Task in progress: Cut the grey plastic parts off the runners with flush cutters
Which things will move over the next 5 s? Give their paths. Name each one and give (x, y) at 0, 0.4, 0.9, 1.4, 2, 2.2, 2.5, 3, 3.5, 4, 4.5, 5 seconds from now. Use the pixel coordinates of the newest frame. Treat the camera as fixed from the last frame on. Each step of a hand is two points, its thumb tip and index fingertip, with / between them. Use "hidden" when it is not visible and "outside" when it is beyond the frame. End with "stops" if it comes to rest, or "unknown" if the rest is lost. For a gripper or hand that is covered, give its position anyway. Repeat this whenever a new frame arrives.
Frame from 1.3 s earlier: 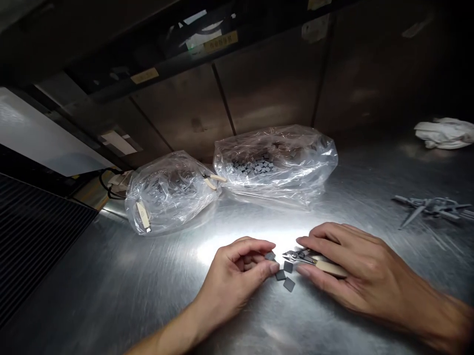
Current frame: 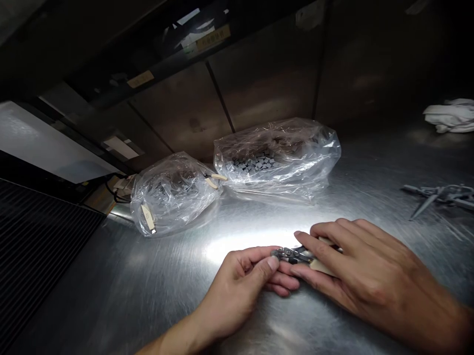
flush cutters with cream handles: (300, 256) (298, 258) (297, 259) (298, 261) (304, 253) (309, 243) (308, 258) (303, 265) (302, 262) (297, 262) stops
small grey square plastic part: (276, 254) (275, 255) (276, 256) (277, 257) (280, 260) (283, 263) (281, 262) (279, 264) (277, 259) (276, 259) (277, 262) (277, 264)
left hand: (285, 257)/(299, 261) (284, 256)/(296, 268) (285, 257)/(297, 271) (287, 260)/(299, 274) (289, 263)/(299, 265) (293, 267)/(295, 260) (298, 274)/(285, 264) (296, 275)/(276, 265) (290, 263)/(285, 258) (287, 265)/(290, 273) (284, 268)/(289, 282) (284, 272)/(291, 280)
right hand: (299, 262)/(299, 240) (296, 264)/(297, 243) (296, 267)/(297, 244) (298, 269)/(300, 251) (307, 260)/(304, 242) (310, 250)/(308, 236) (308, 263)/(303, 246) (306, 268)/(299, 251) (305, 264)/(302, 244) (303, 267)/(298, 243) (303, 269)/(298, 246) (303, 271)/(299, 248)

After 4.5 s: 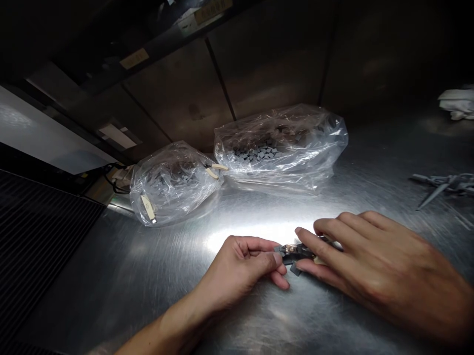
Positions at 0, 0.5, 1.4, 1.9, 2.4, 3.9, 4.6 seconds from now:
flush cutters with cream handles: (301, 251) (301, 254) (309, 254) (308, 251) (309, 252) (310, 248) (309, 253)
left hand: (286, 256)/(291, 269) (287, 260)/(293, 268) (285, 246)/(291, 249) (279, 244)/(286, 248) (279, 246)/(284, 252) (278, 244)/(285, 241) (282, 247)/(286, 242)
right hand: (306, 257)/(301, 235) (306, 259)/(301, 237) (312, 262)/(308, 246) (312, 257)/(304, 238) (312, 257)/(304, 238) (314, 252)/(306, 237) (315, 257)/(310, 244)

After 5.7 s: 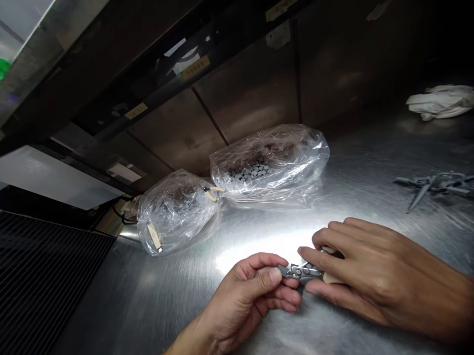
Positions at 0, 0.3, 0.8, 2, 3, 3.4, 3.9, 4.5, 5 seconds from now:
flush cutters with cream handles: (308, 272) (308, 272) (310, 266) (308, 258) (320, 234) (317, 247) (310, 252) (309, 255) (309, 256)
small grey square plastic part: hidden hidden hidden (294, 270) (282, 254) (277, 248) (280, 257) (282, 259) (283, 260)
left hand: (284, 272)/(286, 264) (283, 271)/(285, 264) (281, 269)/(287, 264) (273, 258)/(276, 270) (305, 257)/(300, 268) (282, 249)/(280, 253) (283, 257)/(286, 248) stops
right hand: (313, 281)/(312, 267) (313, 281)/(313, 268) (314, 273)/(310, 259) (309, 261)/(304, 245) (316, 239)/(325, 236) (318, 255)/(309, 239) (309, 260)/(303, 238) (306, 261)/(302, 241) (307, 265)/(304, 246)

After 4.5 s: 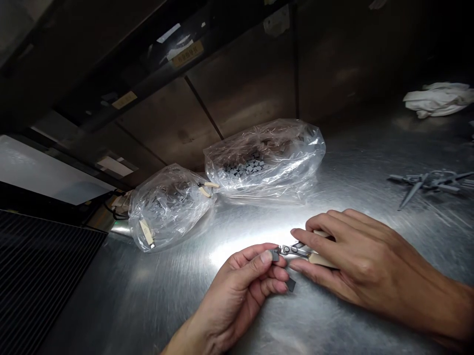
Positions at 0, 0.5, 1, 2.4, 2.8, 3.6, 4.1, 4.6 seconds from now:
left hand: (275, 254)/(280, 249) (277, 255)/(280, 248) (276, 255)/(281, 249) (275, 256)/(276, 249) (270, 251)/(274, 252) (267, 250)/(274, 246) (269, 247)/(278, 265) (269, 249)/(277, 263)

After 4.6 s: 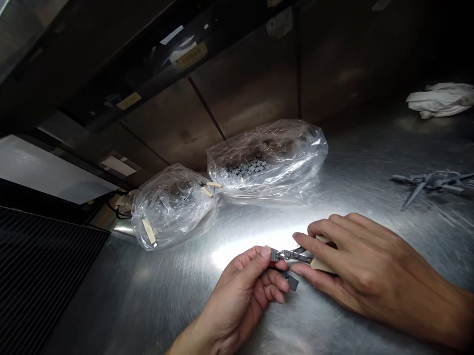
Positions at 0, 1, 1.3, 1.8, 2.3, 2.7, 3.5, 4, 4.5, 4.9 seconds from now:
left hand: (272, 248)/(280, 262) (274, 249)/(283, 250) (275, 251)/(283, 253) (274, 250)/(283, 252) (270, 249)/(281, 250) stops
right hand: (301, 259)/(296, 242) (302, 259)/(300, 244) (303, 262)/(301, 245) (303, 263)/(300, 248) (300, 259)/(295, 241) (299, 262)/(296, 243) (299, 265)/(295, 245) (299, 265)/(296, 247) (300, 269)/(299, 250) (303, 260)/(300, 244)

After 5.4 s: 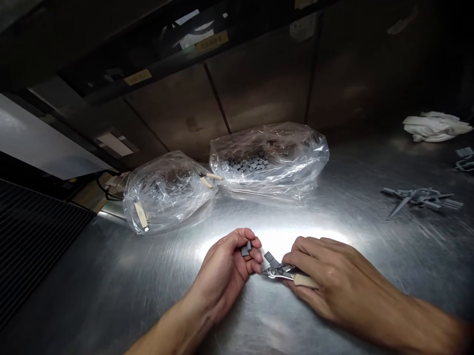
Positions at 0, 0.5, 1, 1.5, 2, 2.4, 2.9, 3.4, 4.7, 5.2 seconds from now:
flush cutters with cream handles: (287, 274) (303, 261) (304, 255) (303, 246) (300, 247) (299, 250) (298, 252) (299, 255) (298, 250) (298, 248)
small grey square plastic part: (275, 264) (279, 259) (280, 257) (274, 249) (275, 250) (275, 253) (276, 255) (277, 257) (270, 249) (273, 246)
left hand: (251, 239)/(254, 237) (285, 259)/(297, 270) (281, 256)/(291, 265) (274, 248)/(282, 250) (279, 250)/(284, 257) (282, 251)/(284, 266) (279, 255)/(283, 273) (279, 257)/(283, 273) (267, 246)/(281, 240) (273, 245)/(276, 242)
right hand: (293, 275)/(287, 272) (291, 264)/(281, 258) (293, 260)/(284, 251) (314, 246)/(296, 233) (310, 244)/(297, 238) (314, 243)/(301, 241) (313, 244)/(301, 245) (312, 247)/(301, 246) (311, 248)/(295, 242) (310, 247)/(295, 239)

